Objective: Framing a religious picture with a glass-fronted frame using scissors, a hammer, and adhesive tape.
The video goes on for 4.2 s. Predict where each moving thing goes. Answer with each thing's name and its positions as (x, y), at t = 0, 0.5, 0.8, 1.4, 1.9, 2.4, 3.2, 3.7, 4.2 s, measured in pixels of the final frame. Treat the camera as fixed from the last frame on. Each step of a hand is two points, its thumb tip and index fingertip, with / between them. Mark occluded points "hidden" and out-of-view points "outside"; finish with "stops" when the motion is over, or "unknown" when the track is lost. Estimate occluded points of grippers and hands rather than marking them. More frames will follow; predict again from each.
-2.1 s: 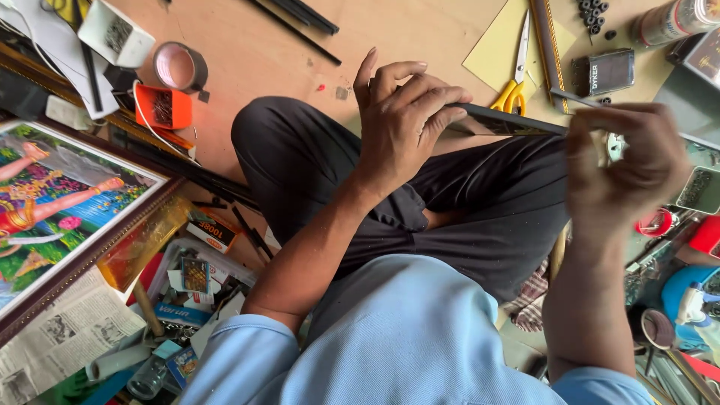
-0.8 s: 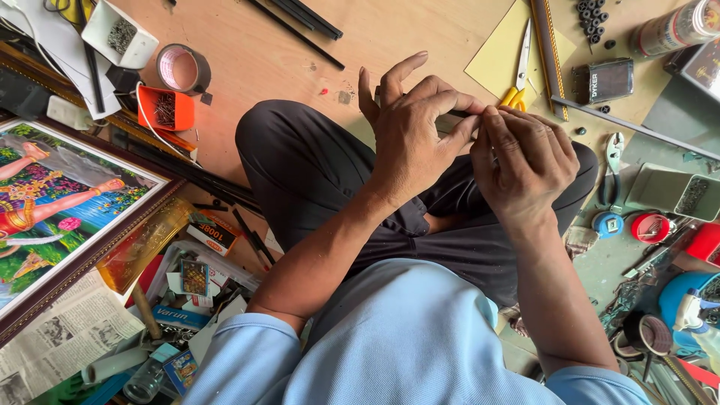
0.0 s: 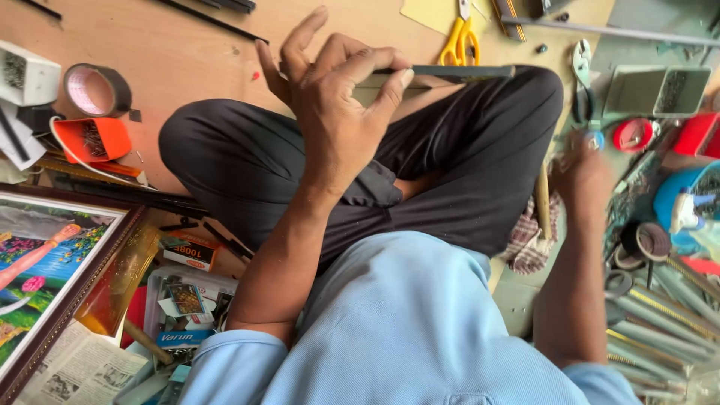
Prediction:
black-framed religious picture: (411, 81) (407, 88) (407, 90) (407, 87) (409, 88) (413, 88) (452, 20) outside outside
wooden-handled hammer: (542, 200) (559, 185) (518, 113) (485, 103) (481, 100) (583, 174) (523, 217) stops
left hand: (413, 76)/(404, 72) (411, 78)/(403, 66) (414, 74)/(408, 64) (396, 76)/(400, 53) (402, 67)/(409, 58) (373, 71)/(324, 20) (388, 5)/outside (313, 84)/(298, 53) (309, 91)/(292, 62)
right hand: (559, 157)/(579, 138) (579, 150)/(582, 145) (549, 134)/(567, 103) (529, 136)/(525, 99) (531, 135)/(529, 94) (580, 185)/(596, 175) (507, 143)/(515, 115) outside outside

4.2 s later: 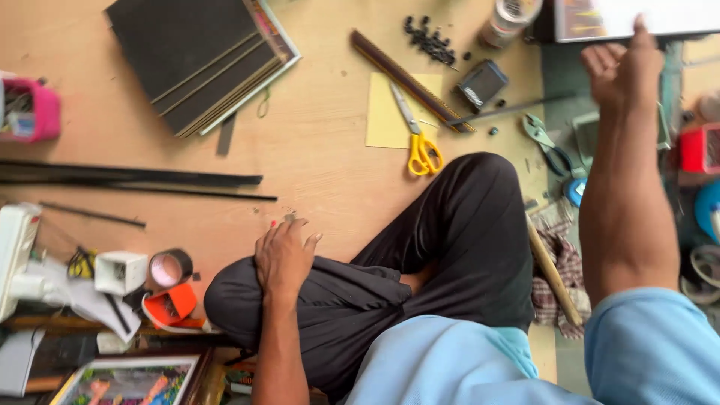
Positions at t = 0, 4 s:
black-framed religious picture: (636, 16) outside
left hand: (319, 236)/(303, 221) (265, 195)/(241, 205)
right hand: (642, 21)/(624, 31) (706, 285)/outside

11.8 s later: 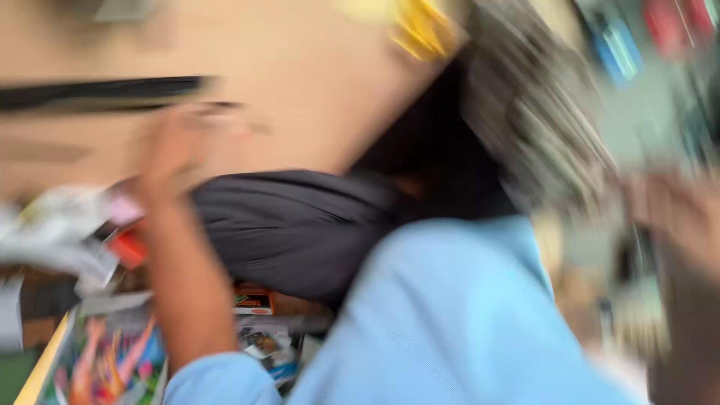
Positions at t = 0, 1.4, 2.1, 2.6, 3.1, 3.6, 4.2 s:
beige checked cloth: (534, 113) (493, 99) (458, 87) (457, 86) (459, 75) (556, 33) (362, 110)
unframed deity picture with dark backing board: hidden outside outside outside outside outside (377, 89)
left hand: (220, 125)/(225, 112) (219, 118)/(210, 108) outside outside outside (32, 101)/(44, 100) (292, 165)/(300, 150)
right hand: (664, 175)/(656, 179) (572, 174)/(599, 156) (448, 108)/(457, 83) (445, 100)/(455, 75) (447, 88)/(460, 66) (576, 53)/(585, 39) (296, 184)/(268, 148)

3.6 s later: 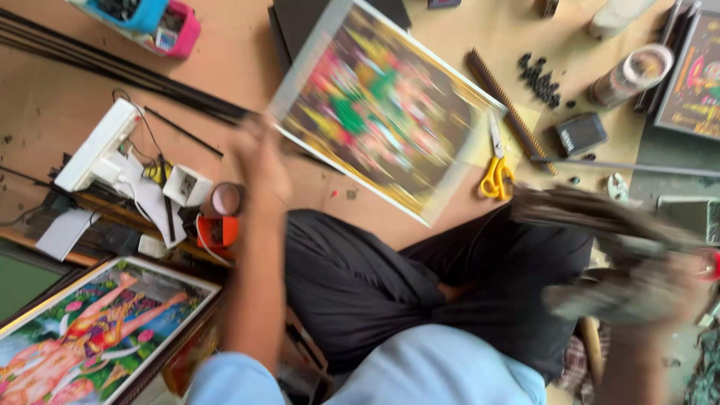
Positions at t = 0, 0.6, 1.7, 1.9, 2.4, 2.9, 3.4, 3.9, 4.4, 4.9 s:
beige checked cloth: (608, 247) (443, 224) (578, 209) (489, 192) (618, 312) (528, 251) (465, 230) (506, 244) (398, 205) (476, 247)
unframed deity picture with dark backing board: (385, 110) (473, 217) (482, 210) (457, 267) (471, 277) (430, 238) (407, 225) (424, 224) (380, 215) (379, 228)
left hand: (266, 116)/(269, 119) (378, 234)/(387, 227) (397, 237)/(393, 238) (396, 266)/(392, 256) (408, 241)/(402, 240) (392, 217)/(373, 200) (410, 225)/(407, 208) (378, 201)/(367, 199) (347, 203)/(343, 185) (354, 220)/(339, 203)
right hand: (623, 270)/(633, 263) (377, 250)/(376, 214) (595, 209)/(610, 186) (471, 185)/(496, 149) (598, 305)/(626, 296) (533, 246)/(541, 222) (450, 244)/(460, 217) (501, 262)/(511, 235) (364, 215)/(370, 184) (470, 257)/(473, 238)

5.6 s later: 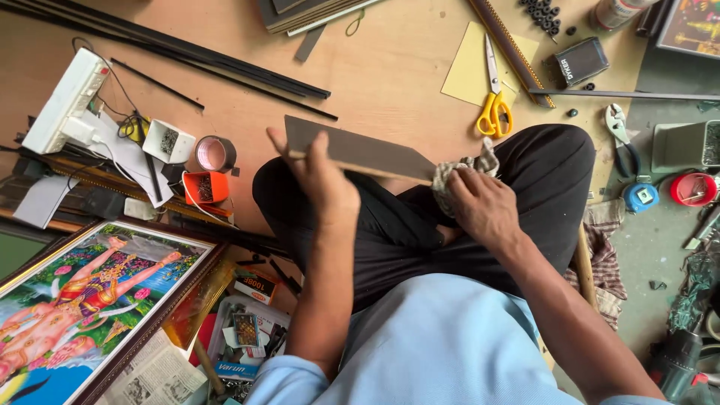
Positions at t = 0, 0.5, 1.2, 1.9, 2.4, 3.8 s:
beige checked cloth: (464, 180) (644, 240) (541, 164) (504, 140) (615, 230) (599, 241)
unframed deity picture with dark backing board: (366, 155) (432, 136) (484, 134) (508, 165) (510, 166) (421, 150)
left hand: (314, 134)/(265, 127) (312, 146)/(330, 113) (394, 154)/(412, 137) (412, 175)/(427, 156) (427, 179)/(435, 158) (333, 159)/(335, 134)
right hand: (454, 199)/(450, 177) (648, 219)/(642, 220) (552, 132)/(567, 102) (424, 145)/(426, 102) (661, 180)/(663, 176) (499, 190)/(479, 151)

